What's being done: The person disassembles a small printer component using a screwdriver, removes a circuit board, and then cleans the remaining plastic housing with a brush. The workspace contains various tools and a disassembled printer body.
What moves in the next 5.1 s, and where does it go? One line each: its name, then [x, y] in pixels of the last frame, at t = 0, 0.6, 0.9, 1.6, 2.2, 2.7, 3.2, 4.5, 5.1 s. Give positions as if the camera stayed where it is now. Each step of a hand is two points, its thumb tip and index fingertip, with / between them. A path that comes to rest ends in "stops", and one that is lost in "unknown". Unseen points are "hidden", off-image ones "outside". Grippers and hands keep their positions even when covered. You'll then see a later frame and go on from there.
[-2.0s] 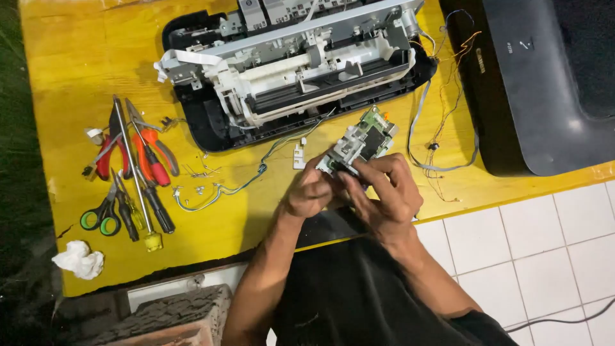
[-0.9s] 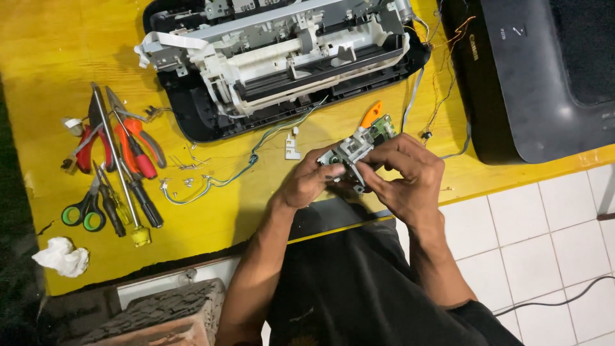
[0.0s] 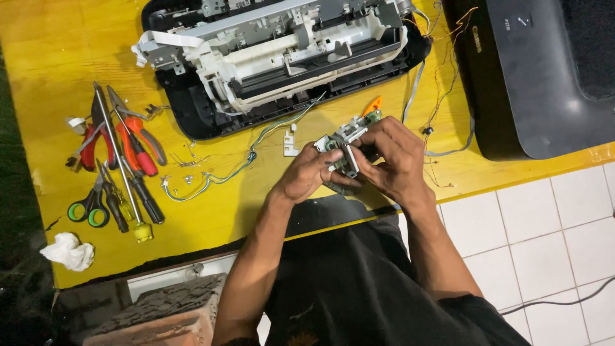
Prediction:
green circuit board with metal bracket: [348, 144] [350, 144] [338, 169] [338, 165] [326, 143] [328, 149] [331, 142] [332, 131] [330, 131]
left hand: [341, 154]/[361, 148] [339, 143]/[352, 152] [326, 135]/[323, 145] [308, 124]/[343, 150] [305, 125]/[326, 92] [320, 136]/[333, 96] [321, 129]/[327, 110] [312, 118]/[325, 110] [300, 124]/[315, 115]
right hand: [349, 141]/[356, 145] [358, 143]/[359, 143] [356, 152]/[354, 153] [347, 144]/[347, 142] [353, 130]/[351, 127] [349, 135]/[350, 134] [356, 134]/[351, 130] [154, 168]/[143, 167] [148, 169]/[127, 168]

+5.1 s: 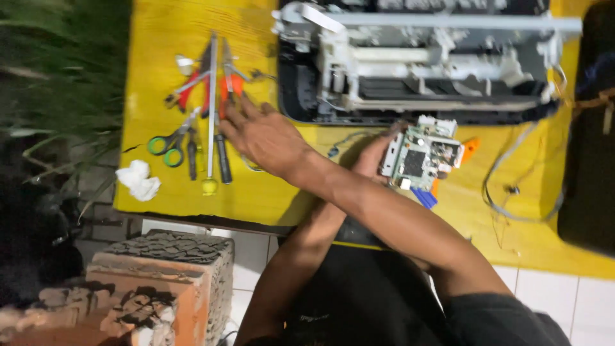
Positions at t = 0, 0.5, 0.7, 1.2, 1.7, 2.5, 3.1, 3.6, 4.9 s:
green circuit board with metal bracket: [421, 156] [359, 145] [354, 138] [347, 135] [345, 139] [397, 170] [407, 160] [406, 153] [397, 154]
red-handled screwdriver: [230, 88] [230, 88] [230, 88] [230, 76] [228, 94] [454, 129] [465, 184] [449, 187] [432, 187]
left hand: [394, 138]/[410, 135] [323, 148]/[330, 138] [315, 154]/[317, 141] [320, 169]/[320, 159] [315, 177]/[315, 167] [388, 167]/[387, 139] [400, 168]/[399, 130] [410, 170]/[403, 128] [392, 168]/[393, 153]
right hand: [244, 132]/[225, 124] [271, 129]/[255, 111] [257, 113]/[243, 103] [246, 114]/[248, 111] [227, 125]/[247, 121] [451, 139]/[457, 137] [459, 191]/[460, 173] [442, 193]/[439, 174] [423, 193]/[420, 176]

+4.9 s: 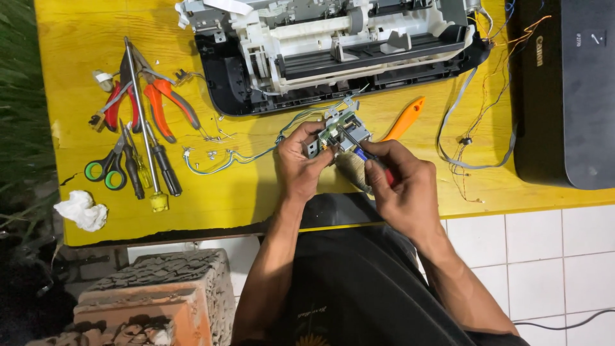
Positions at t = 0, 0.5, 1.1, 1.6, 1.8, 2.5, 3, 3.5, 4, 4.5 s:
green circuit board with metal bracket: [338, 133] [337, 136] [340, 135] [340, 135] [339, 133] [331, 132] [331, 137] [331, 139] [327, 153] [324, 159]
red-handled screwdriver: [370, 159] [370, 156] [368, 155] [358, 151] [356, 148] [364, 152] [372, 151] [372, 156] [401, 145] [357, 136]
left hand: [336, 147]/[333, 132] [335, 147]/[334, 129] [332, 151]/[332, 136] [335, 149]/[334, 132] [334, 149]/[334, 131] [331, 147]/[323, 124] [333, 147]/[325, 120] [334, 145]/[321, 117] [326, 153]/[315, 130] [315, 157]/[303, 134]
right hand: [368, 166]/[362, 150] [362, 161]/[378, 147] [374, 162]/[369, 142] [366, 169]/[357, 160] [358, 166]/[353, 155] [357, 154]/[364, 132] [358, 152]/[361, 137] [363, 153]/[359, 144] [409, 146]/[403, 131] [358, 140]/[354, 130]

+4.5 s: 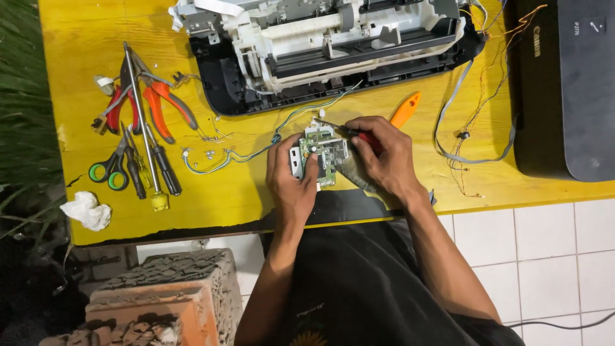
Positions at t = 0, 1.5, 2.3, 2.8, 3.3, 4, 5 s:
green circuit board with metal bracket: [319, 157] [316, 158] [316, 158] [316, 158] [316, 158] [316, 158] [323, 139]
red-handled screwdriver: [352, 134] [341, 112] [341, 112] [341, 112] [341, 112] [340, 111] [362, 155]
orange and blue paintbrush: [378, 146] [349, 196] [122, 117] [122, 122] [117, 125] [123, 126] [123, 126]
left hand: [311, 155]/[297, 133] [364, 214]/[365, 161] [147, 146]/[116, 130] [148, 138]/[109, 129] [153, 147]/[107, 137] [318, 149]/[309, 124] [325, 138]/[311, 113]
right hand: [352, 138]/[349, 127] [384, 213]/[389, 221] [256, 195]/[253, 171] [294, 185]/[289, 167] [353, 149]/[345, 144] [355, 113]/[346, 102] [361, 165]/[364, 146]

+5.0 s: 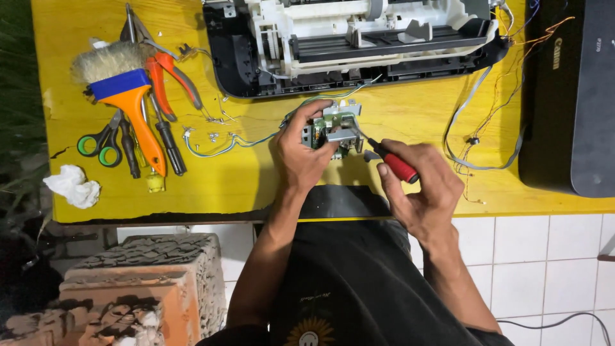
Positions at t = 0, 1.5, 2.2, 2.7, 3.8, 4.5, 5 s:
green circuit board with metal bracket: [333, 131] [332, 130] [334, 131] [335, 131] [338, 135] [349, 152] [355, 153]
red-handled screwdriver: [382, 152] [363, 145] [374, 150] [365, 150] [391, 160] [404, 168] [402, 168]
left hand: [337, 131]/[328, 103] [330, 133]/[331, 106] [332, 135]/[329, 110] [333, 135]/[336, 112] [335, 133]/[333, 111] [346, 144]/[344, 123] [352, 141]/[348, 126]
right hand: [377, 162]/[383, 143] [377, 164]/[364, 152] [379, 152]/[377, 126] [364, 157]/[373, 141] [387, 157]/[384, 146] [396, 167]/[396, 157] [393, 164]/[394, 154]

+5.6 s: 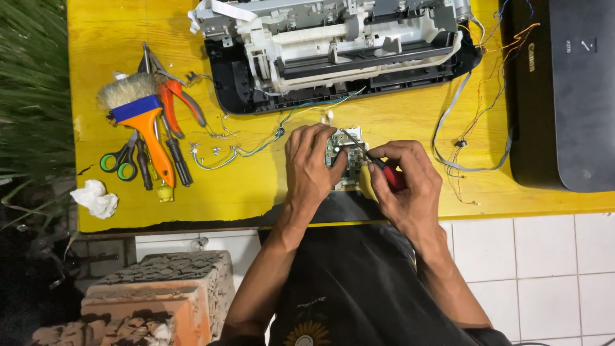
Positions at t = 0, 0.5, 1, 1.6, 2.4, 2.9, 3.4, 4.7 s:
green circuit board with metal bracket: [345, 157] [342, 158] [342, 158] [342, 158] [342, 158] [342, 158] [346, 153] [344, 140]
red-handled screwdriver: [377, 161] [370, 162] [373, 163] [365, 168] [367, 162] [370, 164] [390, 162] [386, 170]
left hand: [346, 149]/[336, 130] [325, 157]/[328, 132] [328, 148]/[324, 121] [333, 147]/[330, 138] [289, 163]/[294, 159] [291, 167]/[290, 151] [339, 152]/[337, 126] [340, 138]/[335, 124]
right hand: [372, 162]/[372, 152] [365, 162]/[365, 153] [371, 163]/[370, 153] [360, 170]/[359, 161] [367, 169]/[364, 159] [367, 171]/[367, 156] [387, 165]/[385, 154] [388, 169]/[397, 162]

